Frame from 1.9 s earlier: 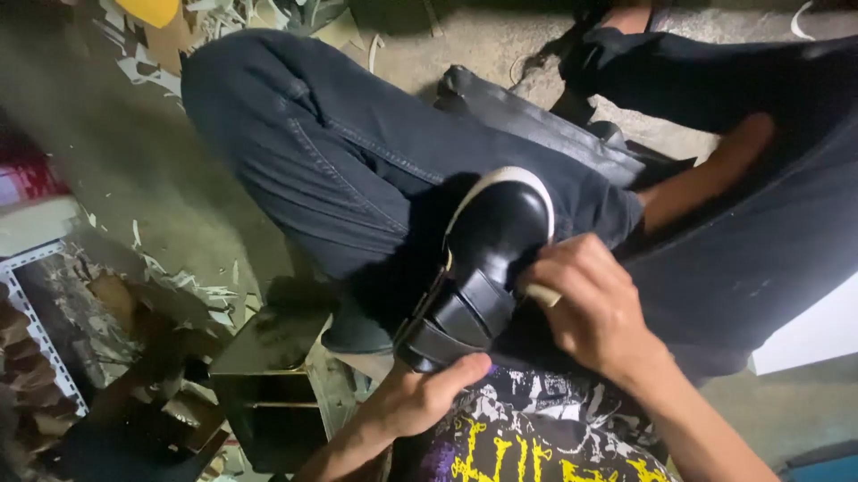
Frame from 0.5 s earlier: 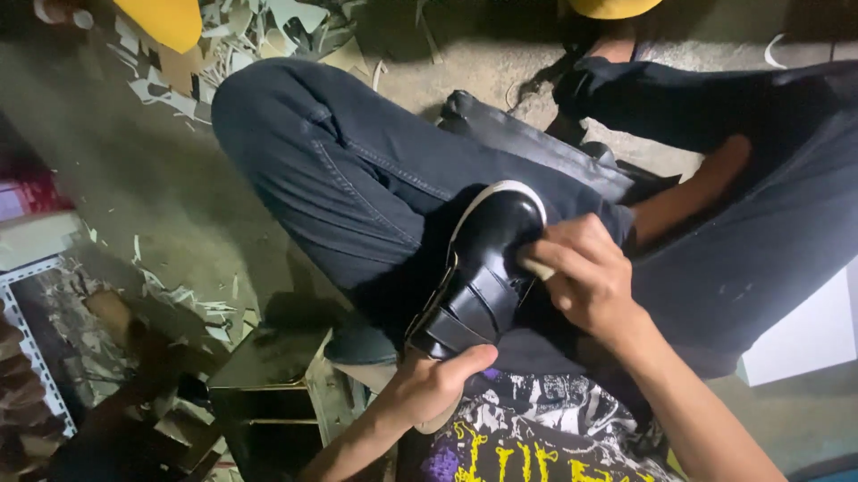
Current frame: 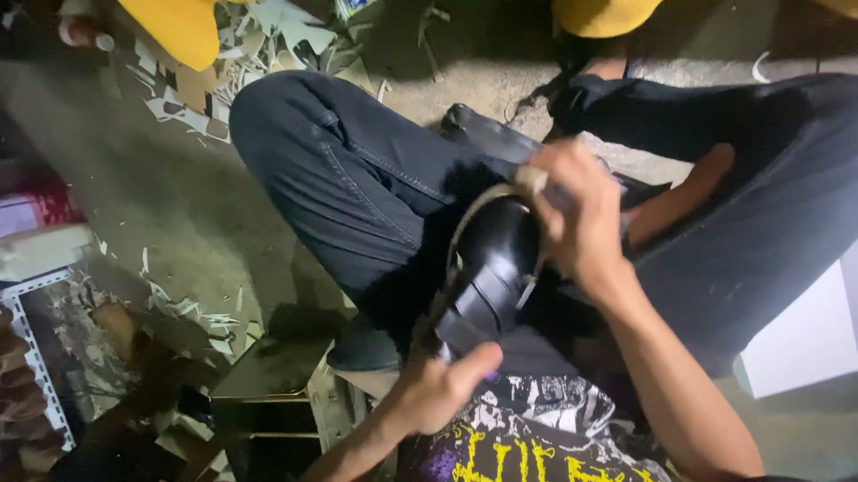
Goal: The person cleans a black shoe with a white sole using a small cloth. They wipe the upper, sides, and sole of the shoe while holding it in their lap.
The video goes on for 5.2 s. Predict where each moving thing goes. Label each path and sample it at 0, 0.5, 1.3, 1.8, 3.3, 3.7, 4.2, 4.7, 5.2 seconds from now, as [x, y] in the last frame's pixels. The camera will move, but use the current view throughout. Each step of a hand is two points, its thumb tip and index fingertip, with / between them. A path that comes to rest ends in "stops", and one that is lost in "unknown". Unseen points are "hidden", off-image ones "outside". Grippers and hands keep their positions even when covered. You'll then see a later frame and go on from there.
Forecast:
black shoe with white sole: [483, 284] [495, 302] [466, 286] [460, 282] [489, 295] [492, 295] [492, 295] [492, 308] [505, 300]
small beige cloth: [531, 179] [547, 250] [528, 299] hidden hidden hidden hidden hidden hidden
left hand: [498, 349]/[502, 372] [542, 387]/[543, 376] [446, 340]/[448, 315] [432, 314]/[445, 295] [458, 313]/[463, 295] [459, 316]/[477, 288] [457, 316]/[476, 289] [493, 356]/[488, 358] [471, 338]/[454, 340]
right hand: [531, 180]/[525, 175] [551, 249]/[548, 240] [515, 304]/[510, 295] [495, 341]/[495, 330] [507, 326]/[505, 330] [519, 322]/[512, 327] [519, 323]/[513, 325] [560, 254]/[562, 258] [567, 350]/[554, 356]

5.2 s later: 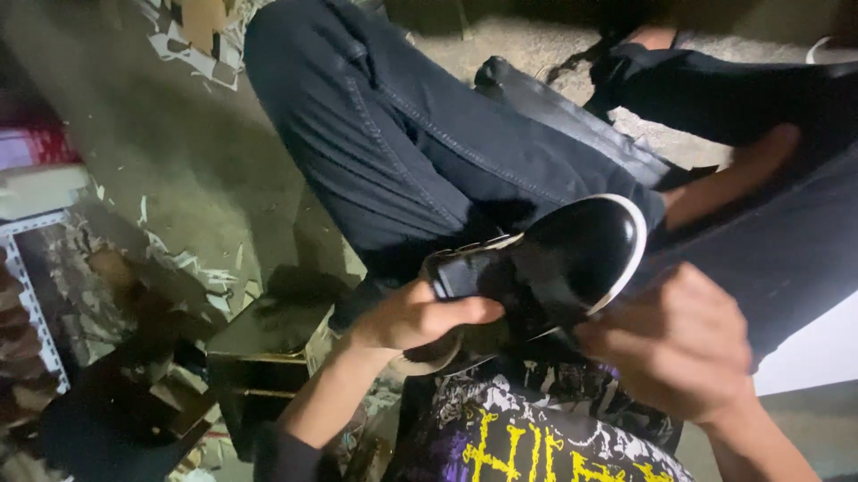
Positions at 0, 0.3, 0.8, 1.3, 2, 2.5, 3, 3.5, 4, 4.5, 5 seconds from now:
black shoe with white sole: [530, 277] [525, 281] [523, 280] [524, 273] [518, 271] [542, 286] [467, 280] [462, 264] [470, 258] [468, 260] [487, 268]
small beige cloth: hidden hidden hidden hidden hidden [632, 312] [545, 277] [504, 252] [547, 240] [520, 237] [634, 252]
left hand: [489, 315]/[471, 315] [492, 304]/[467, 308] [496, 311]/[489, 311] [503, 320]/[468, 335] [491, 303]/[485, 302] [529, 359]/[505, 367] [484, 345]/[471, 313] [476, 303]/[484, 293] [492, 292]/[480, 280] [500, 296]/[478, 276] [493, 305]/[479, 313]
right hand: [604, 335]/[586, 340] [546, 329]/[553, 329] [611, 337]/[595, 315] [558, 297]/[550, 294] [552, 338]/[543, 322] [634, 314]/[636, 300] [540, 289]/[535, 262] [508, 256]/[503, 243] [545, 236]/[542, 240] [523, 236]/[518, 230] [623, 258]/[620, 246]

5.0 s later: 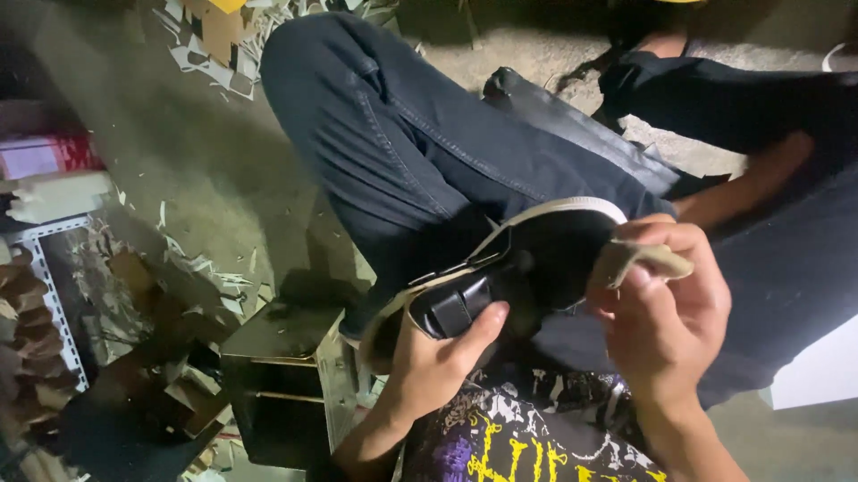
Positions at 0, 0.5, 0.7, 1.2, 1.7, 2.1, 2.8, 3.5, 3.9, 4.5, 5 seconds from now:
black shoe with white sole: [499, 274] [492, 269] [493, 268] [497, 261] [498, 248] [494, 250] [485, 262] [496, 252] [495, 254] [495, 248] [494, 242]
small beige cloth: [646, 261] [532, 272] [533, 287] [534, 290] [478, 335] [611, 251] hidden hidden hidden [520, 327] [520, 318]
left hand: [504, 312]/[490, 319] [514, 309]/[506, 316] [511, 302]/[509, 297] [491, 320]/[506, 271] [457, 308]/[453, 280] [454, 296]/[444, 289] [464, 290]/[485, 255] [431, 221]/[449, 210] [469, 261]/[469, 224] [475, 262]/[466, 244] [466, 237]/[455, 239]
right hand: [635, 267]/[632, 254] [530, 274]/[530, 260] [530, 287]/[537, 283] [528, 296]/[523, 280] [482, 326]/[503, 333] [607, 284]/[607, 241] [564, 240]/[543, 265] [485, 327]/[488, 325] [478, 340]/[487, 307] [492, 298]/[490, 293] [498, 287]/[484, 278]

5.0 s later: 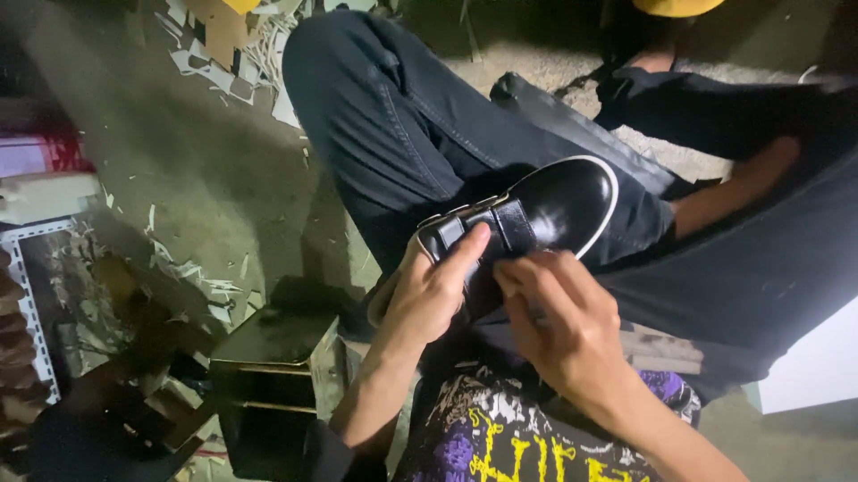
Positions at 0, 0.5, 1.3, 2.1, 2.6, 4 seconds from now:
small beige cloth: [534, 308] [512, 271] [513, 257] [507, 257] hidden hidden
left hand: [483, 229]/[467, 236] [488, 228]/[484, 233] [484, 230]/[481, 228] [475, 223]/[462, 225] [482, 226]/[477, 228] [461, 258]/[466, 239]
right hand: [512, 278]/[499, 269] [510, 258]/[500, 250] [511, 247]/[500, 238] [505, 244]/[492, 236] [503, 246]/[496, 242] [490, 264]/[481, 256]

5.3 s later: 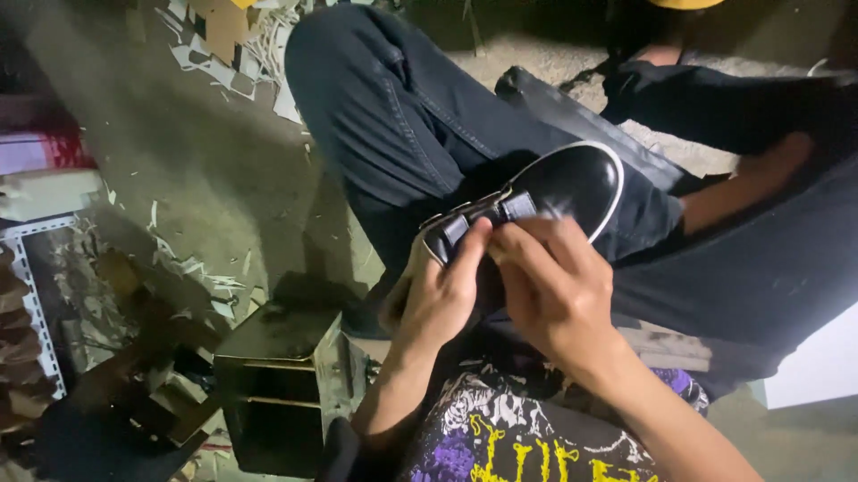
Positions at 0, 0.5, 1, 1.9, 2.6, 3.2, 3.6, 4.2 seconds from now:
black shoe with white sole: [509, 222] [507, 221] [511, 220] [516, 235] [517, 239] [515, 253] [512, 239] [518, 251]
small beige cloth: hidden hidden hidden [548, 292] [566, 305] [561, 264] [540, 250] [634, 233]
left hand: [491, 213]/[483, 216] [486, 216]/[488, 224] [493, 212]/[474, 221] [485, 254]/[476, 237] [481, 249]/[496, 259] [529, 301]/[524, 285] [515, 284]/[516, 266] [537, 313]/[511, 290]
right hand: [500, 240]/[490, 238] [502, 245]/[494, 243] [504, 255]/[497, 252] [533, 300]/[528, 288] [553, 302]/[546, 303] [552, 268]/[549, 258] [536, 245]/[531, 239] [615, 242]/[612, 229]

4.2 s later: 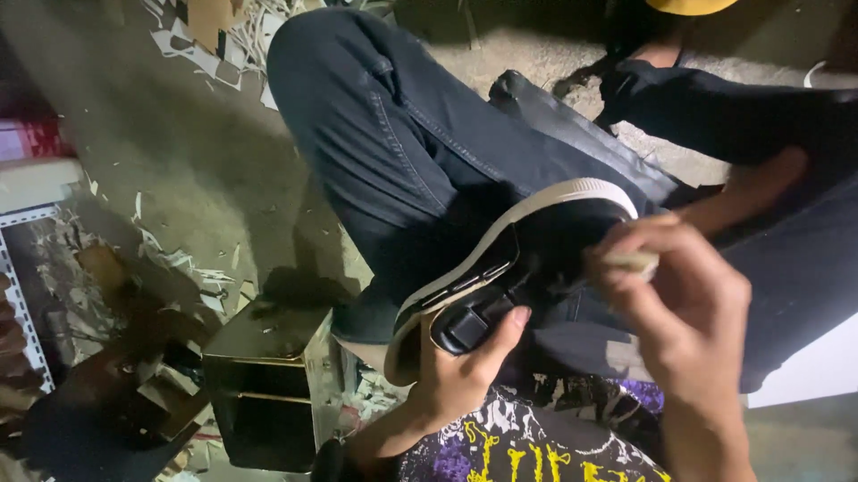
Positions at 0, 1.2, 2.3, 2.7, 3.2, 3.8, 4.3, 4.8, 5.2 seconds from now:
black shoe with white sole: [509, 270] [509, 281] [497, 300] [539, 346] [529, 302] [549, 327] [453, 199] [460, 174] [472, 179]
small beige cloth: [627, 262] [523, 311] [641, 216] [653, 242] [671, 277] [699, 334] [591, 201] [484, 242] [454, 244]
left hand: [528, 333]/[502, 311] [515, 342]/[512, 341] [497, 379]/[494, 360] [567, 414]/[563, 371] [527, 405]/[530, 377] [496, 336]/[522, 324] [330, 177]/[398, 164] [422, 230]/[430, 213] [427, 210]/[429, 195]
right hand: [608, 272]/[606, 257] [526, 309]/[513, 298] [633, 204]/[641, 211] outside outside [685, 336]/[703, 298] [580, 211]/[586, 190] [479, 239]/[475, 223] [459, 231]/[448, 219]

